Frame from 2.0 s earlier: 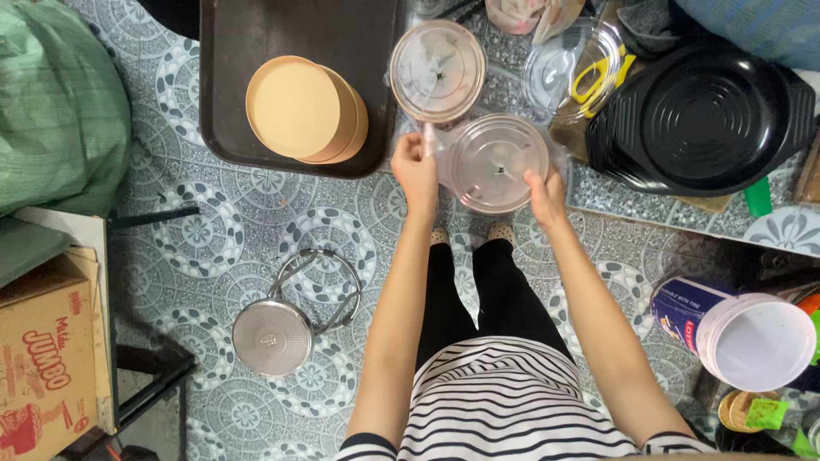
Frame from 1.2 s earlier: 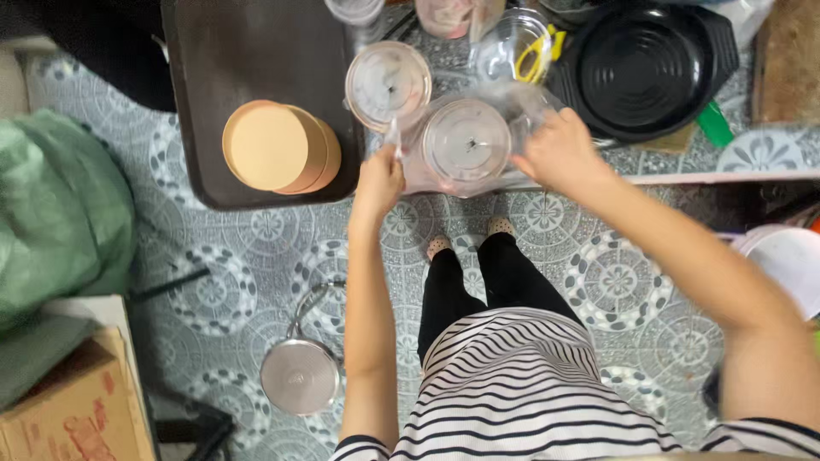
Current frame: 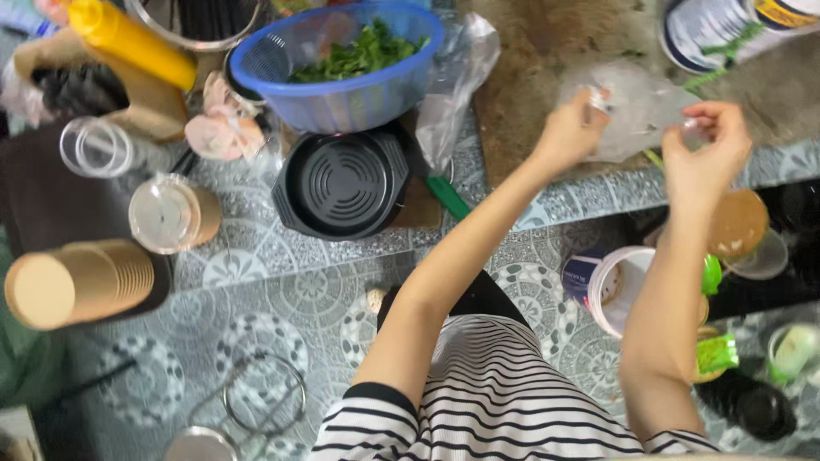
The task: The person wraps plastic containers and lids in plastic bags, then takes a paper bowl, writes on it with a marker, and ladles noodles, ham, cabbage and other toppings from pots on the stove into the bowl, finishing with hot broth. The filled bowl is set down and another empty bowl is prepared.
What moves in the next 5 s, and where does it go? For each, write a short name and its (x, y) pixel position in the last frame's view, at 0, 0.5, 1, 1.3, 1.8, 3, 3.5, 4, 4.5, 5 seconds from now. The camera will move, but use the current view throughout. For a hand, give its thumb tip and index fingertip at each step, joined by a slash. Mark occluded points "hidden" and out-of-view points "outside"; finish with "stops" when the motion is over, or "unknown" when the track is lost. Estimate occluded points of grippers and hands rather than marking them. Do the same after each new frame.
paper bowl with clear lid: (173, 214) (173, 214) (173, 214) (173, 214) (173, 214) (173, 214) (192, 213) (247, 203) (197, 199) (262, 232)
clear plastic bag: (455, 87) (455, 94) (476, 88) (502, 150) (388, 207) (256, 312) (267, 305) (279, 277) (236, 228) (293, 208)
left hand: (608, 114)/(607, 97) (452, 183)/(451, 184) (472, 170)/(466, 164) (394, 180)/(407, 188) (342, 237)/(348, 235) (178, 361)/(175, 376) (218, 320)/(227, 322) (244, 292)/(228, 258) (233, 259)/(198, 233) (257, 263)/(238, 241)
right hand: (679, 129)/(696, 112) (456, 106)/(460, 106) (528, 120)/(531, 117) (560, 97)/(562, 96) (417, 237)/(410, 218) (330, 250)/(333, 243) (256, 194)/(264, 185) (316, 194)/(319, 188) (284, 192)/(284, 182) (308, 218)/(309, 207)

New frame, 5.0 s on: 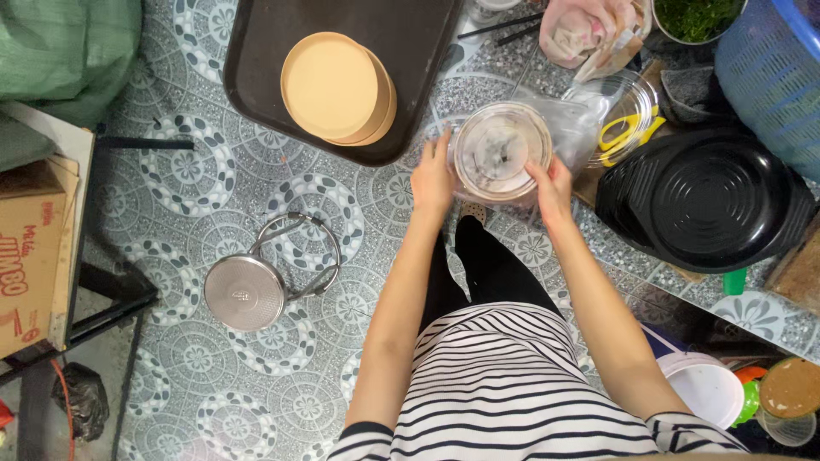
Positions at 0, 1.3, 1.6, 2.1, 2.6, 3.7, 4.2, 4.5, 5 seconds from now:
paper bowl with clear lid: (501, 152) (500, 147) (500, 147) (510, 154) (508, 154) (498, 134) (624, 223) outside outside
clear plastic bag: (528, 143) (508, 139) (514, 133) (515, 150) (522, 158) (526, 148) (695, 221) outside outside
left hand: (444, 167)/(445, 134) (402, 136)/(413, 147) (439, 166)/(431, 152) (421, 161)/(424, 149) (445, 175)/(441, 163) (438, 131)/(434, 122) (672, 114)/(669, 92) outside outside
right hand: (531, 163)/(531, 148) (584, 112)/(582, 105) (550, 154)/(555, 143) (597, 145)/(609, 127) (525, 163)/(545, 152) (555, 188)/(571, 178) outside unknown

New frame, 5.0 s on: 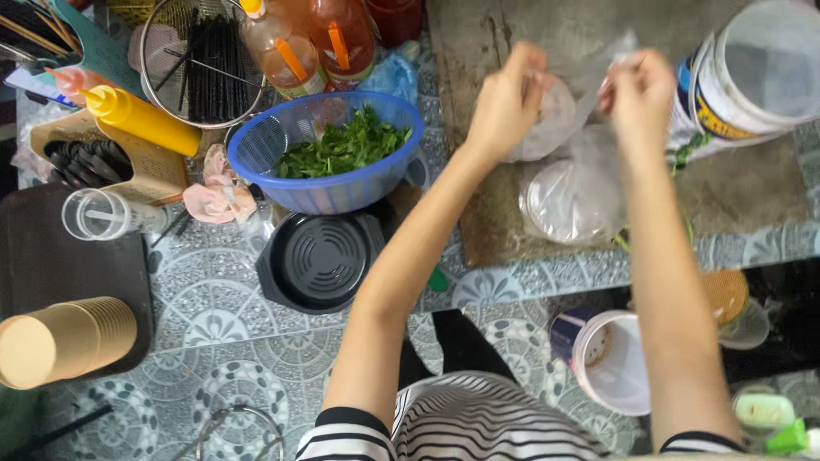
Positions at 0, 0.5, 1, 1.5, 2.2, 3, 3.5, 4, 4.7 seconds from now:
paper bowl with clear lid: (541, 118) (503, 131) hidden hidden hidden hidden hidden hidden hidden
clear plastic bag: (564, 102) (500, 130) hidden hidden hidden hidden hidden hidden hidden
left hand: (531, 80)/(534, 60) (453, 212)/(442, 187) outside outside outside outside outside outside outside
right hand: (616, 64)/(616, 70) (467, 174)/(464, 176) outside outside outside outside outside outside outside

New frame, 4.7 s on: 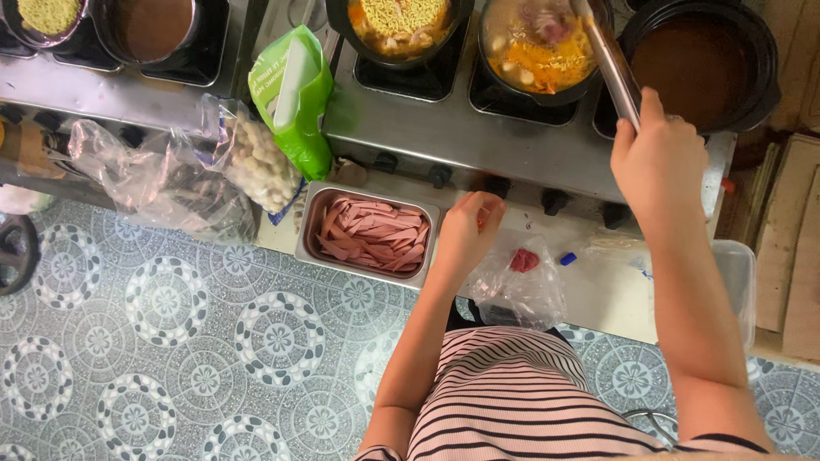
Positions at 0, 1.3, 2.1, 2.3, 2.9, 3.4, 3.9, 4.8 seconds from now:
metal tongs: (610, 61) (605, 80) (588, 70) (587, 69) (611, 82) (635, 83) (606, 69) (591, 66)
clump of sliced beef: (551, 26) (548, 28) (537, 32) (538, 31) (540, 32) (546, 34) (540, 39) (546, 34)
left hand: (501, 208)/(497, 203) (512, 209)/(508, 205) (517, 209)/(513, 203) (518, 208)/(514, 204) (506, 203)/(500, 193) (547, 221)/(542, 199) (520, 205)/(480, 194) (531, 202)/(485, 192)
right hand: (623, 125)/(644, 96) (627, 132)/(633, 108) (615, 126)/(621, 96) (619, 125)/(624, 95) (629, 126)/(636, 99) (645, 125)/(651, 101) (632, 113)/(640, 83) (617, 115)/(630, 85)

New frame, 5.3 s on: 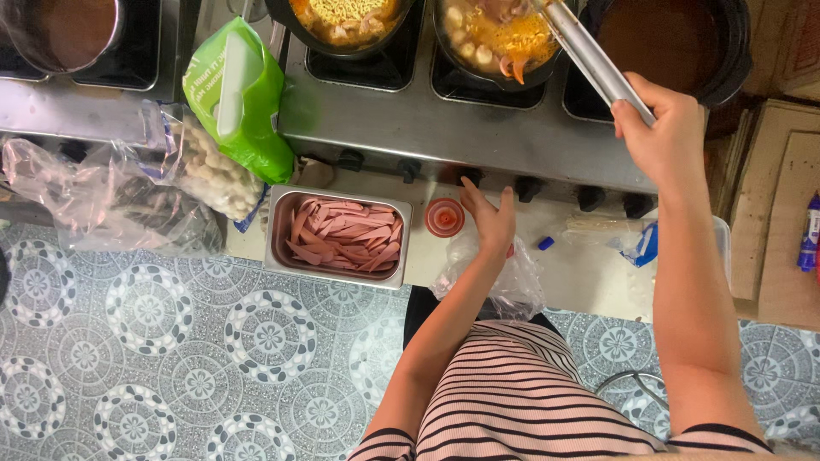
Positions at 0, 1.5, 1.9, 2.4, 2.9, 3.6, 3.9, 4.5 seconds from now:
metal tongs: (593, 61) (568, 57) (579, 65) (576, 62) (594, 64) (581, 59) stops
right hand: (618, 103)/(610, 90) (597, 108)/(602, 78) (599, 106)/(607, 76) (602, 105)/(606, 73) (614, 107)/(618, 79) (604, 104)/(608, 72) stops

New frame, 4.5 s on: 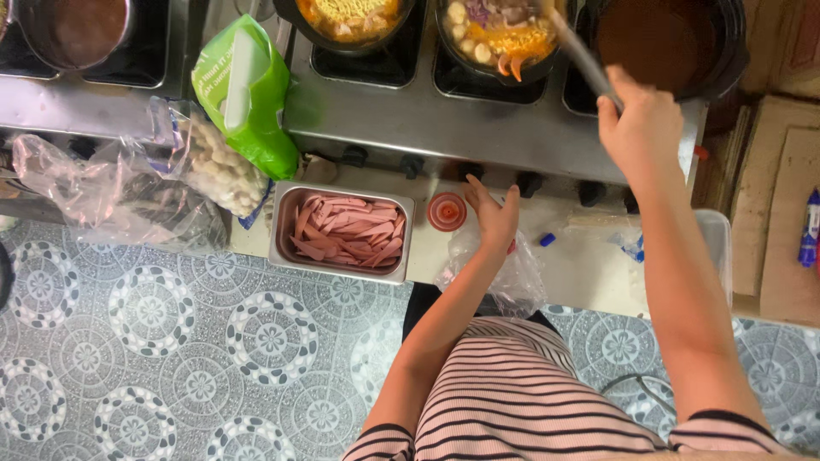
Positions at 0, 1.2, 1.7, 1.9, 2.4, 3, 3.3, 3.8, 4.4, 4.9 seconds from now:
metal tongs: (584, 59) (588, 38) (570, 28) (579, 39) (578, 40) (581, 26) (439, 29) (382, 19) (390, 4) (370, 31)
round instant noodle block: (350, 6) (350, 6) (350, 6) (350, 6) (350, 6) (350, 6) (350, 6) outside stops
left hand: (514, 185)/(467, 175) (568, 207)/(542, 175) (479, 217)/(471, 194) (502, 230)/(500, 204) (520, 193)/(483, 180) (518, 201)/(515, 179) (379, 174)/(386, 168) (365, 175)/(373, 172) (365, 175)/(369, 172) (364, 171)/(366, 165)
right hand: (605, 100)/(610, 68) (626, 97)/(633, 68) (596, 103)/(604, 80) (599, 105)/(608, 80) (612, 90)/(612, 69) (609, 78)/(616, 50) (474, 72)/(478, 48) (408, 78)/(420, 50) (418, 57)/(427, 23) (399, 90)/(409, 56)

